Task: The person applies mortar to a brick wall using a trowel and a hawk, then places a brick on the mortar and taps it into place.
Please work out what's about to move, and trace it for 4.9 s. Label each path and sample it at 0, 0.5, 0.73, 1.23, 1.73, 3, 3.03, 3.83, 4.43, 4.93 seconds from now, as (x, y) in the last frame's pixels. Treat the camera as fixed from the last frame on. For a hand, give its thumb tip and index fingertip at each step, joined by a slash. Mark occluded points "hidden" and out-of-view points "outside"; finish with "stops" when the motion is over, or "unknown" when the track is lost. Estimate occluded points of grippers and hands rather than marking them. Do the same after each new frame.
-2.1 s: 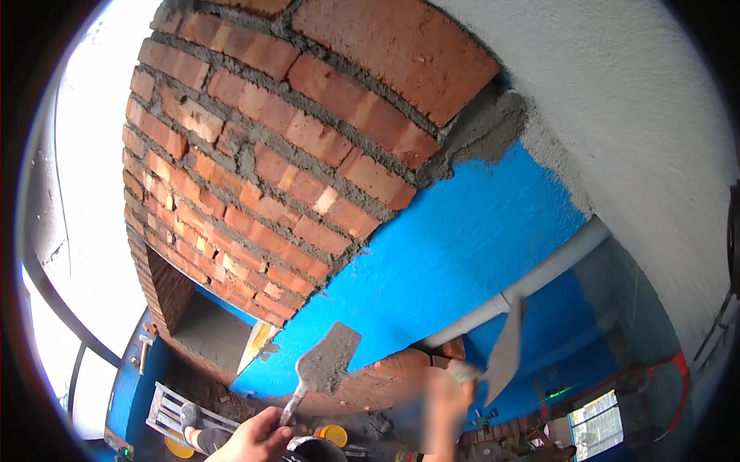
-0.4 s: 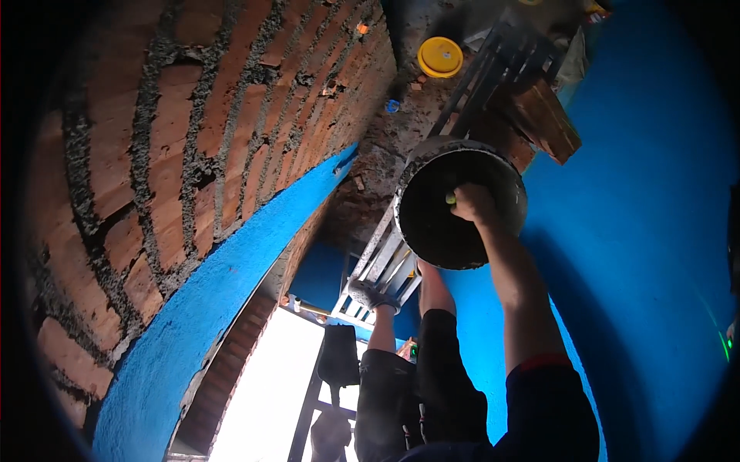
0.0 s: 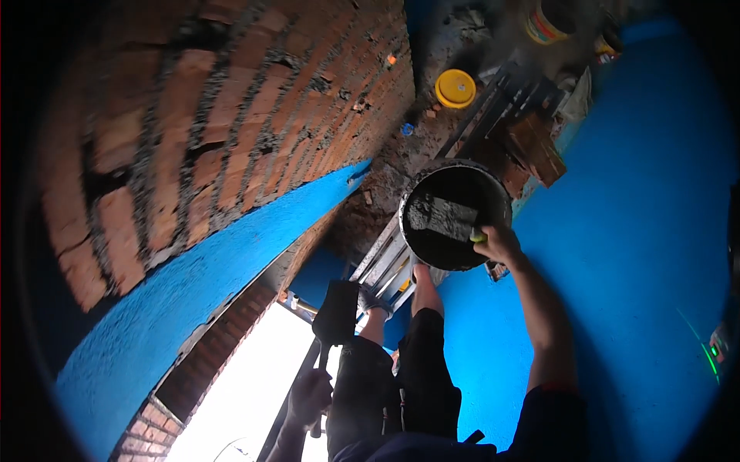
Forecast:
narrow metal brick trowel: (331, 330) (343, 361) outside hidden outside outside outside outside outside hidden
plastering trowel with lime-green handle: (452, 222) (486, 302) (477, 359) (425, 418) hidden hidden hidden outside outside hidden
left hand: (323, 383)/(329, 381) (334, 419)/(339, 413) outside unknown
right hand: (474, 244)/(484, 239) (466, 376)/(480, 365) (420, 398)/(448, 397) (387, 424)/(420, 402) outside unknown

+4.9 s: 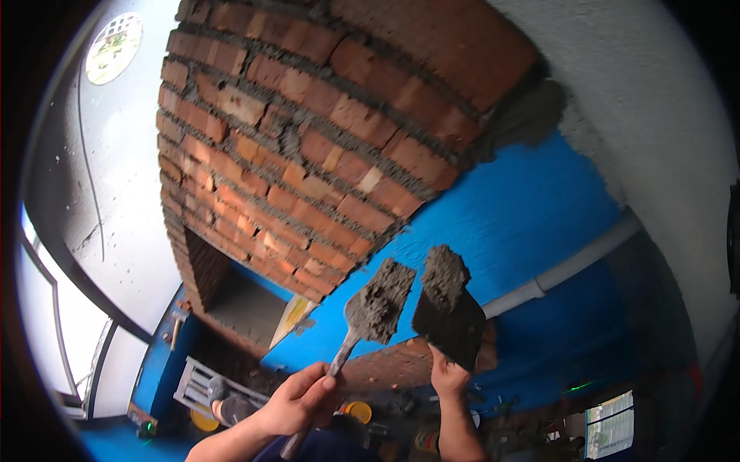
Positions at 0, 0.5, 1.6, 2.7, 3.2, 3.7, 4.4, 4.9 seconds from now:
narrow metal brick trowel: (364, 318) (338, 329) (299, 324) (286, 324) (304, 313) (297, 304) (359, 327) (320, 327)
plastering trowel with lime-green handle: (449, 321) (513, 154) (520, 181) (443, 154) (363, 299) (417, 330) (440, 324) (522, 168)
left hand: (332, 378)/(341, 386) (313, 386)/(318, 397) (281, 383)/(288, 393) (272, 383)/(274, 392) (275, 371)/(287, 381) (277, 375)/(287, 380) (317, 393)/(316, 380) (296, 388)/(304, 391)
right hand: (438, 344)/(449, 332) (511, 223)/(470, 206) (529, 260)/(480, 253) (479, 242)/(417, 257) (423, 341)/(387, 362) (411, 397)/(403, 381) (434, 328)/(445, 316) (499, 247)/(465, 224)

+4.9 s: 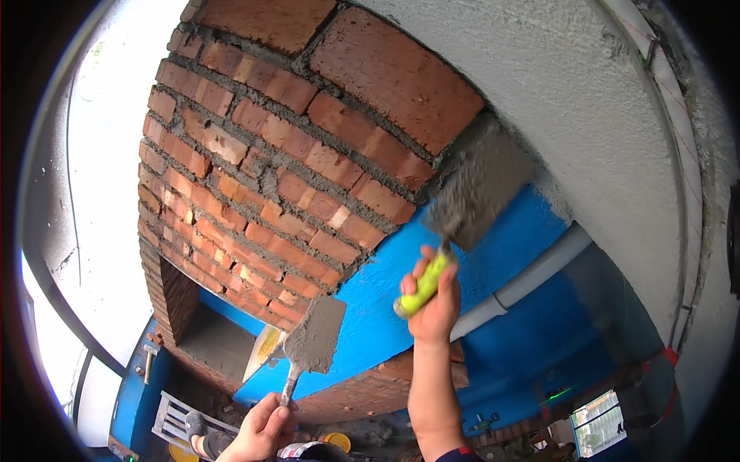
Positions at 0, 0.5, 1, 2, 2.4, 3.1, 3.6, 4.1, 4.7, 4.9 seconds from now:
narrow metal brick trowel: (303, 352) (287, 354) (275, 356) (273, 354) (272, 354) (288, 355) (307, 355) (269, 345) (258, 351) (254, 352)
plastering trowel with lime-green handle: (474, 201) (472, 187) (454, 186) (454, 203) (489, 227) (522, 248) (349, 363) (479, 260) (458, 214) (478, 231)
left hand: (285, 409)/(293, 412) (273, 410)/(276, 418) (264, 414)/(267, 421) unknown
right hand: (457, 270)/(426, 253) (477, 246)/(440, 238) (474, 254)/(427, 252) (472, 286)/(430, 287) (464, 287)/(473, 285) (476, 289)/(490, 292) (397, 400)/(372, 412) (454, 330)/(451, 316) (461, 276)/(437, 276) (478, 287)/(453, 286)

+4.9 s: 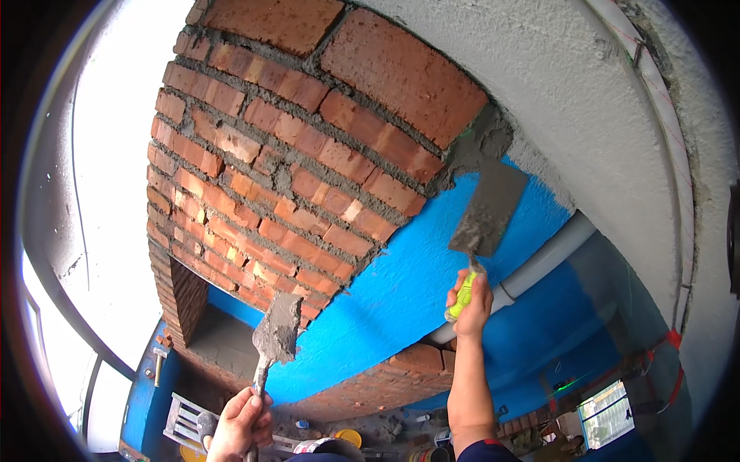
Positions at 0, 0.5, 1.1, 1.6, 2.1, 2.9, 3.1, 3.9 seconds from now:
narrow metal brick trowel: (271, 346) (293, 341) (314, 344) (273, 355) (253, 363) (228, 358) (237, 357) (240, 361)
plastering trowel with lime-green handle: (484, 222) (455, 326) (370, 378) (406, 278) (376, 303) (322, 273) (330, 283) (319, 388)
left hand: (259, 396)/(269, 406) (279, 396)/(286, 406) (300, 405)/(302, 405) (266, 410)/(269, 412) (247, 417)/(251, 420) (220, 409)/(225, 418) (229, 409)/(232, 415) (231, 408)/(233, 418)
right hand: (486, 277)/(462, 276) (403, 363)/(408, 357) (383, 392)/(387, 377) (362, 331)/(359, 334) (349, 347)/(347, 356) (333, 325)/(326, 345) (339, 338)/(336, 357) (325, 423)/(330, 437)

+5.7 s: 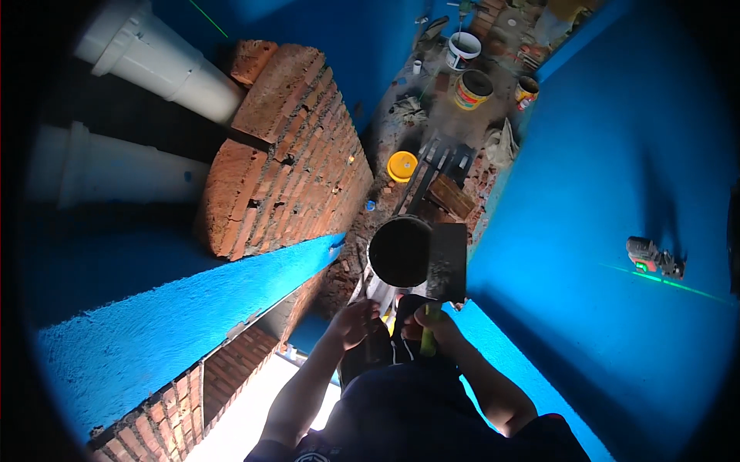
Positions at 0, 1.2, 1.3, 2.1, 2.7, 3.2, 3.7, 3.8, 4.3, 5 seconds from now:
narrow metal brick trowel: (380, 298) (449, 336) (447, 340) (469, 334) (472, 312) (442, 322) (472, 224) (458, 211) (403, 172) (416, 142)
plastering trowel with lime-green handle: (445, 273) (479, 350) (477, 356) (492, 346) (491, 335) (465, 345) (494, 256) (486, 245) (485, 183) hidden
white mortar bucket with dark interior: (401, 252) (407, 257) (407, 255) (387, 221) (451, 119) (457, 137) stops
left hand: (368, 303)/(376, 305) (384, 285)/(379, 281) (385, 283)/(380, 279) (360, 240)/(355, 244) (420, 137)/(419, 139) (434, 163)/(434, 163) (443, 218)/(439, 221) (446, 228)/(443, 230) (409, 191)/(413, 200) (432, 159)/(422, 157)
right hand: (417, 316)/(416, 318) (447, 372)/(446, 375) (444, 376)/(444, 379) (456, 353)/(457, 356) (453, 342)/(454, 345) (429, 351)/(431, 356) (448, 269)/(453, 271) (439, 262)/(439, 261) (466, 208)/(474, 217) (470, 166)/(472, 164)

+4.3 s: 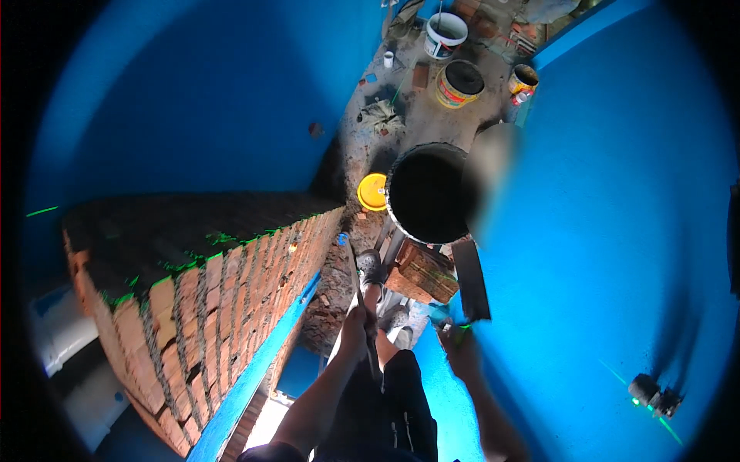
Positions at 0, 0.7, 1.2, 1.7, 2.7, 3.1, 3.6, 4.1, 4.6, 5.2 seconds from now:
narrow metal brick trowel: (355, 277) (378, 201) (383, 203) (375, 205) (381, 199) (380, 199) (385, 199) (384, 197) (380, 200) (379, 200)
plastering trowel with lime-green handle: (471, 289) hidden hidden (464, 223) (467, 214) (468, 211) (447, 209) (458, 206) (469, 204) (471, 196)
left hand: (364, 308)/(371, 318) (400, 230)/(386, 229) (401, 234)/(389, 230) (398, 230)/(384, 233) (400, 231)/(387, 230) (402, 230)/(387, 229) stops
right hand: (441, 334)/(452, 338) (454, 213)/(457, 209) (437, 236)/(439, 235) (454, 223)/(458, 229) (434, 225)/(433, 221) (449, 205)/(455, 205) (425, 202)/(427, 197) (453, 209)/(454, 208) (450, 210)/(457, 213) (452, 195)/(458, 199)

